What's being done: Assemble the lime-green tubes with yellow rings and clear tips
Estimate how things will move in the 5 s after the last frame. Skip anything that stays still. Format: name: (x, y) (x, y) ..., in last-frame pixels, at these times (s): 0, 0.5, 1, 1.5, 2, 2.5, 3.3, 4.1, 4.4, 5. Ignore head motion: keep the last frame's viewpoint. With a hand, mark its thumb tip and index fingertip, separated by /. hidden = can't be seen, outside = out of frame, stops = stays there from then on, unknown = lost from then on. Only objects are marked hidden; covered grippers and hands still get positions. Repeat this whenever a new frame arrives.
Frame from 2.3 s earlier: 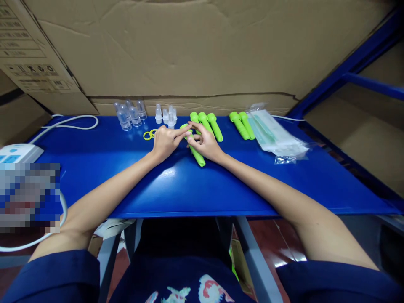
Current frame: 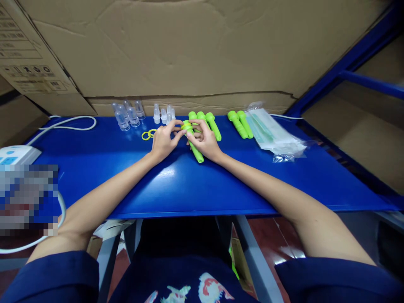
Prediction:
right hand: (185, 135)/(187, 123) (186, 135)/(187, 128) (185, 135)/(187, 127) (185, 136)/(188, 127) (185, 137)/(189, 128) (186, 136)/(187, 130) (187, 132)/(185, 130) stops

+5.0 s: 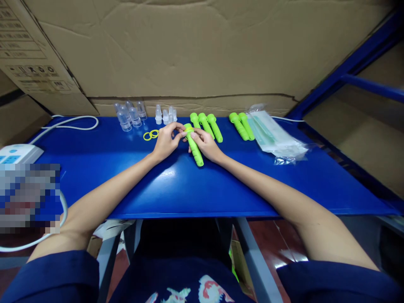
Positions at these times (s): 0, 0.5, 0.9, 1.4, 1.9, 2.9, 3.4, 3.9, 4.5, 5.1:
right hand: (189, 133)/(184, 132) (188, 135)/(187, 125) (189, 133)/(185, 124) (184, 139)/(183, 129) (187, 136)/(185, 127) (184, 139)/(186, 134) (184, 140)/(187, 135) (183, 141)/(185, 136) (185, 138)/(193, 125) (188, 133)/(185, 136)

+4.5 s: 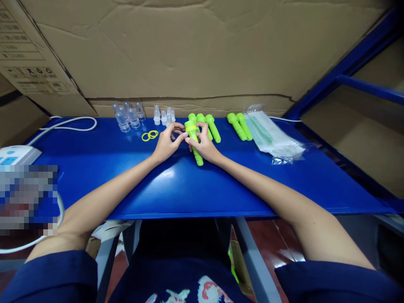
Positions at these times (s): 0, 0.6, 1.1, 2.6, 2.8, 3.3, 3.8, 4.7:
right hand: (184, 138)/(191, 126) (186, 134)/(183, 137) (186, 133)/(184, 137) (182, 140)/(183, 126) (182, 142)/(184, 124) (181, 142)/(184, 127) (181, 142)/(182, 125) (183, 136)/(187, 122)

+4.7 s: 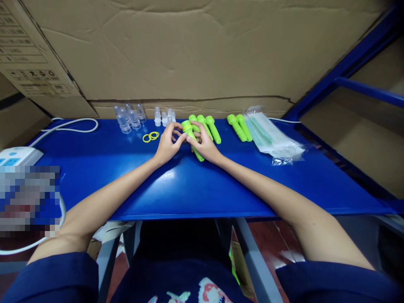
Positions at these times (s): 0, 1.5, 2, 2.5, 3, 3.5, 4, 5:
lime-green tube: (193, 141) (194, 143) (194, 143) (214, 130) (225, 123) (225, 121) (229, 127) (229, 127)
lime-green tube: (213, 130) (213, 130) (213, 130) (213, 130) (213, 130) (213, 130) (212, 128) (197, 125)
yellow ring: (154, 136) (154, 136) (154, 136) (154, 136) hidden hidden hidden (175, 131)
left hand: (187, 134)/(183, 128) (184, 135)/(188, 128) (183, 134)/(185, 129) (186, 137)/(189, 128) (174, 134)/(170, 128) (160, 135)/(161, 130) (165, 132)/(166, 125) (176, 128)/(177, 127)

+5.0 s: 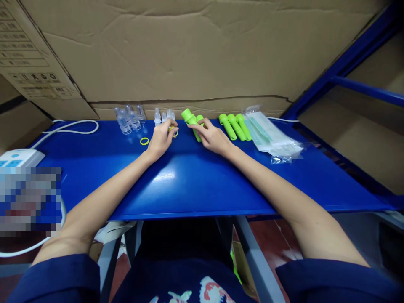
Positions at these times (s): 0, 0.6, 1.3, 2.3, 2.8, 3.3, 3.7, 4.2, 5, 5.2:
lime-green tube: (196, 125) (192, 129) (186, 133) (187, 134) (189, 135) (190, 134) (189, 136) (189, 136) (192, 150) (192, 149)
yellow ring: (174, 131) (176, 127) (172, 125) (171, 128) (175, 126) (176, 125) (176, 123) (176, 123) (183, 131) (182, 130)
left hand: (176, 129)/(177, 128) (179, 122)/(175, 123) (172, 119)/(169, 121) (171, 126)/(173, 124) (173, 125)/(179, 124) (180, 126)/(179, 121) (178, 124)/(179, 120) (179, 125)/(180, 121) (186, 133)/(184, 125) (185, 132)/(185, 128)
right hand: (197, 133)/(188, 126) (196, 133)/(189, 122) (192, 138)/(183, 130) (193, 137)/(185, 132) (190, 142)/(185, 128) (190, 141)/(186, 127) (188, 142)/(184, 128) (188, 142)/(185, 128) (184, 148)/(181, 126) (184, 147)/(182, 126)

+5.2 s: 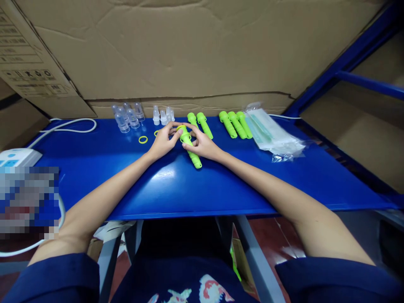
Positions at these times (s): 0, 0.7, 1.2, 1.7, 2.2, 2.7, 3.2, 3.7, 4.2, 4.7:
right hand: (183, 145)/(181, 124) (182, 144)/(182, 123) (181, 142)/(184, 120) (183, 141)/(184, 121) (183, 141)/(184, 125) (182, 142)/(182, 119) (182, 142)/(183, 124) (182, 143)/(182, 124) (182, 144)/(183, 125) (185, 133)/(183, 122)

